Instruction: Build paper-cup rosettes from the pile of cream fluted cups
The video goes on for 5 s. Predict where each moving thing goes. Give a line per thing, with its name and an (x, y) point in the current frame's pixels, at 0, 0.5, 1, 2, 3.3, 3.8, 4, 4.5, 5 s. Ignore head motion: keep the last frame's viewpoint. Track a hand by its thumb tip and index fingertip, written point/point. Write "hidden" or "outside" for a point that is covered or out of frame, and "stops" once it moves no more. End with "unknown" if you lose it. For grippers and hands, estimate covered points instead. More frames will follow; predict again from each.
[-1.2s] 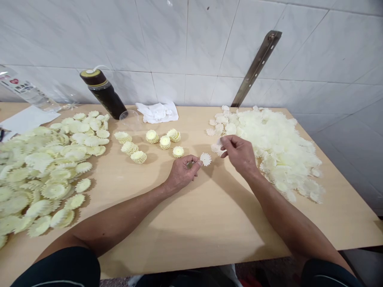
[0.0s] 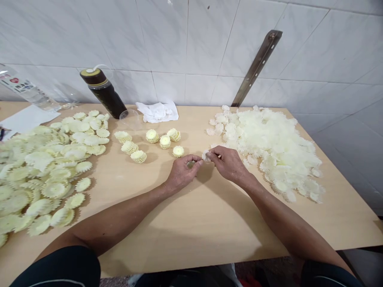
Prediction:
stack of cream fluted paper cups: (190, 164) (189, 163) (191, 164) (190, 164) hidden hidden (200, 165) (198, 163) (201, 165)
thin translucent fluted liner: (205, 156) (201, 158) (203, 160) (203, 158) (203, 159) (214, 149) (222, 149) hidden hidden
right hand: (208, 153)/(211, 162) (204, 156)/(206, 160) (201, 161)/(206, 162) (206, 156)/(208, 164) (236, 132)/(245, 119) (217, 149)/(214, 150) (235, 137)/(233, 127) (197, 164)/(200, 165) (201, 162)/(204, 165)

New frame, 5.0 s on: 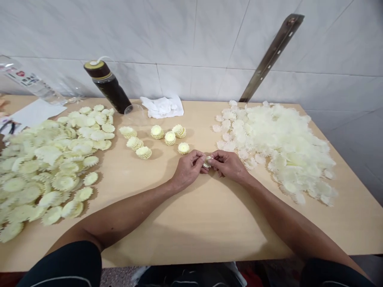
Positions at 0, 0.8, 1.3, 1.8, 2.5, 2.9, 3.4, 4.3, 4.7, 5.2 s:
thin translucent fluted liner: hidden hidden hidden hidden hidden (218, 153) (228, 146) hidden hidden hidden
right hand: (207, 160)/(210, 162) (206, 160)/(208, 163) (207, 156)/(210, 163) (212, 154)/(215, 155) (210, 156)/(210, 158) (219, 148)/(220, 156) (234, 141)/(232, 144) (211, 158)/(210, 157) (211, 158)/(211, 160) (213, 157)/(212, 162)

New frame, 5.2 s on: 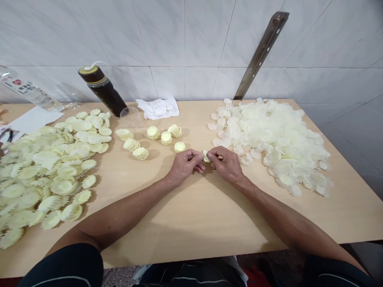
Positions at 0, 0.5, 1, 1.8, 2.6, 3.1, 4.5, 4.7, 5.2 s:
stack of cream fluted paper cups: (206, 156) (203, 158) (205, 156) (205, 160) (203, 167) stops
thin translucent fluted liner: hidden hidden (211, 151) (219, 144) (209, 157) stops
thin translucent fluted liner: hidden hidden hidden hidden hidden hidden (212, 157) (219, 146) (218, 142)
left hand: (208, 154)/(204, 158) (210, 159)/(202, 159) (208, 158)/(200, 157) (208, 162)/(206, 155) (209, 159)/(209, 162) stops
right hand: (209, 154)/(208, 159) (208, 155)/(207, 159) (211, 146)/(214, 154) (221, 145)/(221, 149) (209, 157)/(206, 151) (210, 156)/(213, 156) (211, 155)/(212, 153) (223, 144)/(222, 145) (224, 146)/(222, 143)

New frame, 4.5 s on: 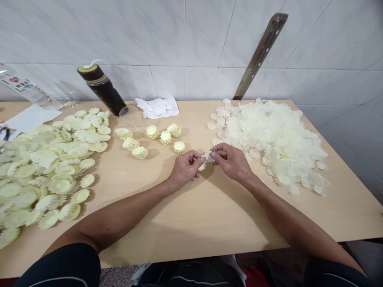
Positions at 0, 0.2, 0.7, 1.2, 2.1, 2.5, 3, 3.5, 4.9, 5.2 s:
thin translucent fluted liner: (208, 157) (207, 157) (208, 158) (200, 114) stops
thin translucent fluted liner: (211, 156) (219, 146) (217, 141) hidden hidden hidden hidden hidden hidden hidden
right hand: (211, 154)/(212, 153) (222, 144)/(221, 144) (223, 145)/(221, 142) (249, 131)/(252, 120) (203, 158)/(206, 161) (202, 159)/(208, 161) (204, 157)/(207, 164) (204, 157)/(208, 158) (220, 144)/(219, 145) (231, 143)/(226, 140)

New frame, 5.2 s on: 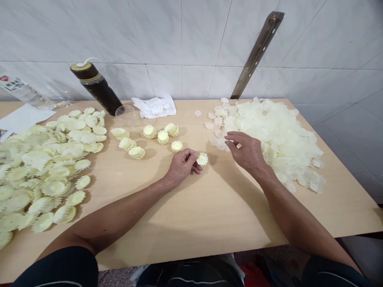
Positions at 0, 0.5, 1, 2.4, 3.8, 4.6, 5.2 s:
thin translucent fluted liner: (221, 143) (222, 146) (230, 145) hidden hidden hidden hidden
right hand: (228, 142)/(224, 139) (227, 145)/(225, 140) (238, 140)/(230, 139) (207, 154)/(206, 158) (208, 155)/(210, 152) (205, 155)/(208, 164) (204, 156)/(204, 155)

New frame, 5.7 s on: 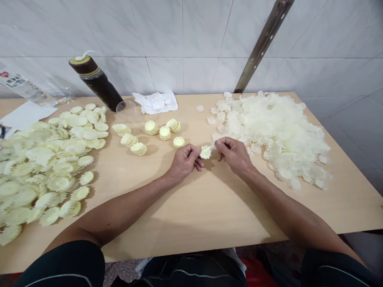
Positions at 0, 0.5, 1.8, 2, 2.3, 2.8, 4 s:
thin translucent fluted liner: (214, 146) (230, 134) hidden hidden hidden hidden hidden
right hand: (215, 139)/(217, 148) (234, 133)/(230, 137) (208, 150)/(212, 159) (209, 149)/(211, 151) (206, 151)/(207, 151) (213, 143)/(215, 149) (203, 153)/(209, 156)

